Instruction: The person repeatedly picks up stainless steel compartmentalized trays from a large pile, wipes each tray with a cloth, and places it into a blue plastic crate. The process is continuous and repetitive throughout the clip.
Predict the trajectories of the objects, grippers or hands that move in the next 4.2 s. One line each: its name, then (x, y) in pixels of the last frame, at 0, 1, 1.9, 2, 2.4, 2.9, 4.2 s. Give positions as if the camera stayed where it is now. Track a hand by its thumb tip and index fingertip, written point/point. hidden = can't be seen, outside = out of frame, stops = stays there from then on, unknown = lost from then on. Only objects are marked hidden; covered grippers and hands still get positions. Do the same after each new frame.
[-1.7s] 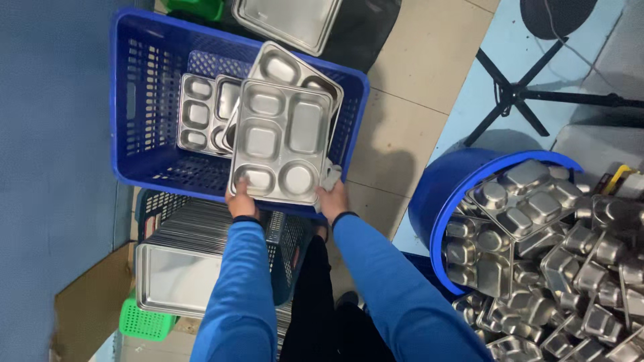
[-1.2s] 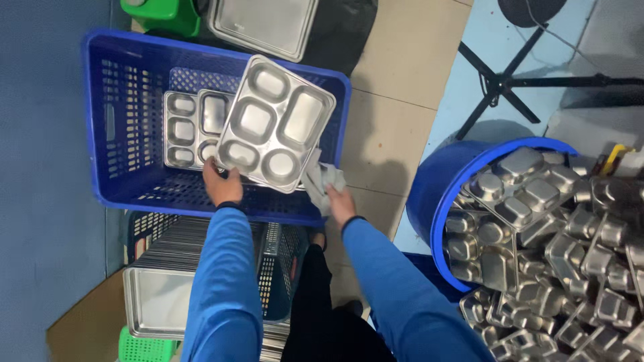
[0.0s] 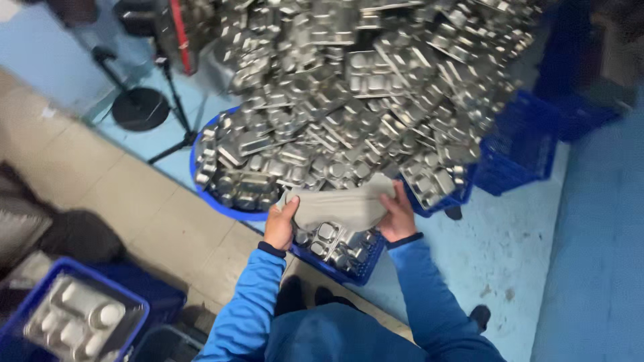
grey wiping cloth: (337, 206) (439, 231) (494, 211) (487, 214) (475, 188) (457, 207) (471, 170)
steel compartment tray: (430, 182) (430, 182) (430, 182) (430, 182) (430, 182) (425, 186) (431, 228)
left hand: (296, 199)/(305, 197) (420, 215)/(423, 216) (465, 193)/(458, 187) (456, 208)/(450, 202) (496, 196)/(487, 196) (448, 165)/(434, 147) (470, 164)/(459, 152)
right hand: (385, 201)/(387, 188) (501, 236)/(465, 229) (524, 222)/(528, 206) (521, 223)/(520, 218) (491, 181)/(482, 182) (461, 195)/(456, 196) (473, 171)/(461, 171)

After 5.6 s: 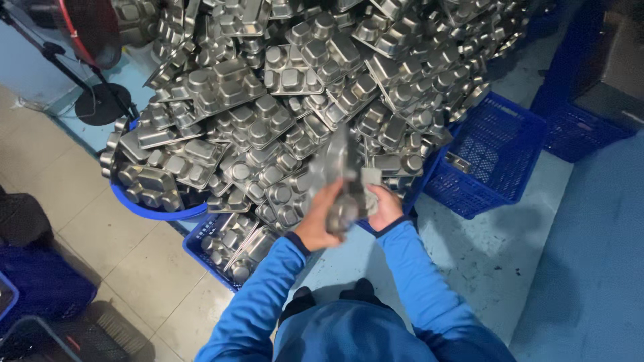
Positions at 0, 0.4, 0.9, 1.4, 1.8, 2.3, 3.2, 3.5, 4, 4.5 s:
grey wiping cloth: (370, 189) (361, 181) (347, 196) (350, 241) (386, 184) (382, 219) (419, 184) (407, 174) (376, 235) (367, 238)
steel compartment tray: (337, 181) (337, 213) (359, 205) (348, 175) (348, 188) (333, 180) (365, 205) (374, 199) (340, 180) (344, 164)
left hand: (342, 241)/(338, 182) (305, 190)/(323, 188) (325, 205)/(345, 193) (326, 195)/(339, 177) (304, 199)/(324, 183) (283, 201)/(304, 176) (326, 236)/(348, 202) (354, 266)/(376, 201) (350, 249)/(370, 195) (298, 202)/(306, 192)
right hand: (372, 183)/(364, 179) (369, 212)/(363, 171) (340, 221)/(352, 187) (344, 247)/(354, 212) (379, 235)/(366, 207) (376, 216)/(386, 194) (448, 181)/(420, 165) (410, 165)/(404, 154) (372, 203)/(363, 191) (361, 217)/(371, 198)

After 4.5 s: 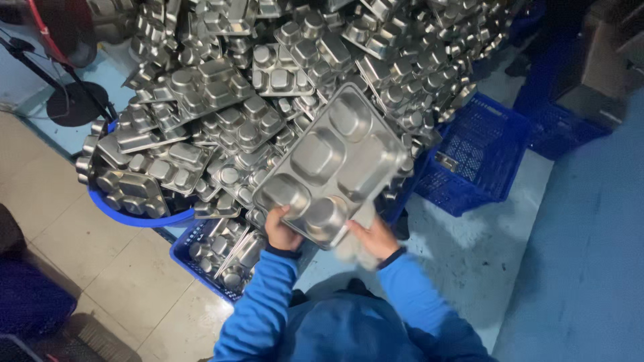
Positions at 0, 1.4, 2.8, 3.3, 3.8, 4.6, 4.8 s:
grey wiping cloth: (357, 239) (341, 207) (385, 174) (391, 214) (381, 271) (271, 287) (215, 311)
steel compartment tray: (330, 166) (356, 215) (333, 173) (328, 173) (361, 199) (219, 259) (165, 293)
left hand: (285, 206)/(293, 195) (316, 221)/(324, 203) (266, 204)/(288, 187) (263, 202)/(277, 186) (335, 212)/(343, 205) (190, 310)/(189, 301) outside/(127, 355)
right hand: (349, 218)/(359, 199) (324, 228)/(335, 204) (358, 199)/(370, 182) (399, 203)/(393, 195) (386, 246)/(388, 232) (259, 273)/(257, 259) (202, 298)/(199, 288)

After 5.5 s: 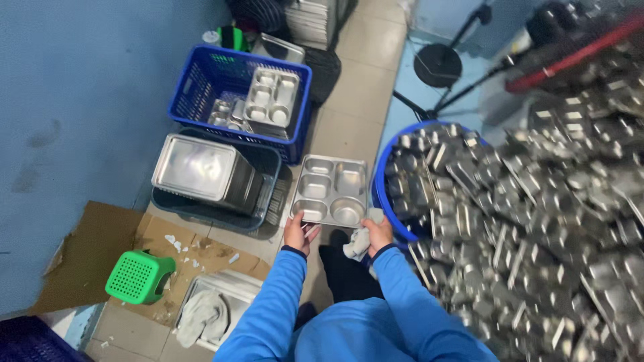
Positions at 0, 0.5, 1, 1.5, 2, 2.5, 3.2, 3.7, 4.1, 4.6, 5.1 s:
grey wiping cloth: (361, 238) (332, 175) (304, 125) (320, 119) (406, 175) (442, 269) (480, 338) outside outside outside outside
steel compartment tray: (330, 191) (302, 149) (271, 100) (345, 156) stops
steel compartment tray: (514, 355) (514, 355) (514, 355) (514, 355) (514, 355) (514, 355) (514, 355) (514, 355) (514, 355) outside (497, 349)
left hand: (301, 209)/(301, 207) (277, 156)/(274, 162) (252, 104)/(235, 106) (306, 109)/(305, 115) (405, 159)/(403, 161) (445, 256)/(442, 257) (474, 342)/(491, 335) outside outside (515, 349)/(512, 338) (487, 326)/(478, 315)
right hand: (361, 219)/(367, 210) (328, 157)/(332, 154) (298, 113)/(308, 114) (329, 119)/(327, 113) (410, 184)/(421, 173) (440, 282)/(448, 283) (475, 344)/(482, 343) outside outside outside outside

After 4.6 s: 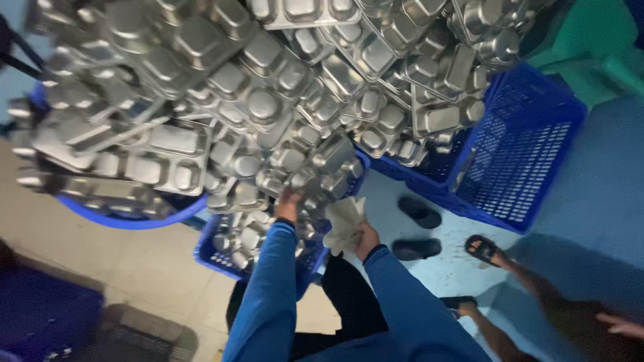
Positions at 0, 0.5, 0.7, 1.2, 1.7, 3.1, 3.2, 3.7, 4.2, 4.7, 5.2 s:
grey wiping cloth: (344, 223) (347, 212) (350, 214) (368, 206) (345, 248) (363, 244) (376, 220) (419, 181) (453, 192) (415, 131) (436, 222)
steel compartment tray: (324, 171) (320, 176) (325, 182) (337, 169) (287, 145) (308, 160) (301, 158) (313, 165) (346, 175) (335, 191) (338, 122)
left hand: (302, 185)/(296, 176) (295, 181)/(282, 186) (309, 182)/(306, 180) (382, 246)/(354, 188) (213, 223)/(234, 181) (251, 285)/(276, 221) (240, 296)/(267, 225) (261, 263)/(282, 217) outside/(353, 258) outside/(439, 342) (260, 319)/(205, 255)
right hand: (357, 219)/(347, 210) (355, 206)/(347, 197) (356, 211)/(348, 198) (371, 199)/(357, 193) (351, 274)/(340, 240) (360, 256)/(348, 228) (373, 240)/(366, 209) (382, 184)/(384, 158) (522, 190)/(462, 138) (457, 183)/(446, 123) (408, 216)/(405, 197)

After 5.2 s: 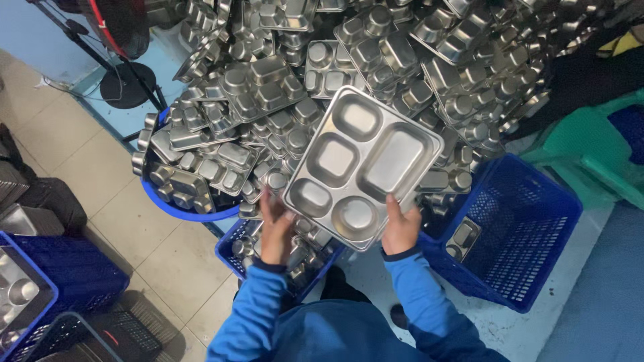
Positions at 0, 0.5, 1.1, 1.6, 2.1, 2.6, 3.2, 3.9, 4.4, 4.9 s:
grey wiping cloth: (408, 206) (422, 175) (379, 182) (359, 155) (333, 218) (313, 238) (302, 188) (218, 298) (116, 306) (130, 287)
steel compartment tray: (362, 167) (327, 192) (323, 193) (324, 201) (308, 185) (294, 159) (268, 186) (153, 282) (34, 313) outside
left hand: (293, 213)/(270, 182) (283, 225)/(283, 203) (289, 227)/(288, 195) (278, 227)/(282, 197) (262, 216)/(266, 193) (226, 210)/(237, 192) (215, 218)/(222, 202) (149, 315)/(149, 314) (26, 355)/(26, 354) (93, 294)/(88, 303)
right hand: (390, 197)/(391, 189) (412, 174)/(441, 164) (337, 181)/(349, 178) (332, 184)/(349, 151) (316, 275)/(307, 236) (339, 220)/(331, 200) (272, 230)/(283, 201) (200, 279)/(199, 272) (83, 295)/(88, 285) (109, 275)/(115, 276)

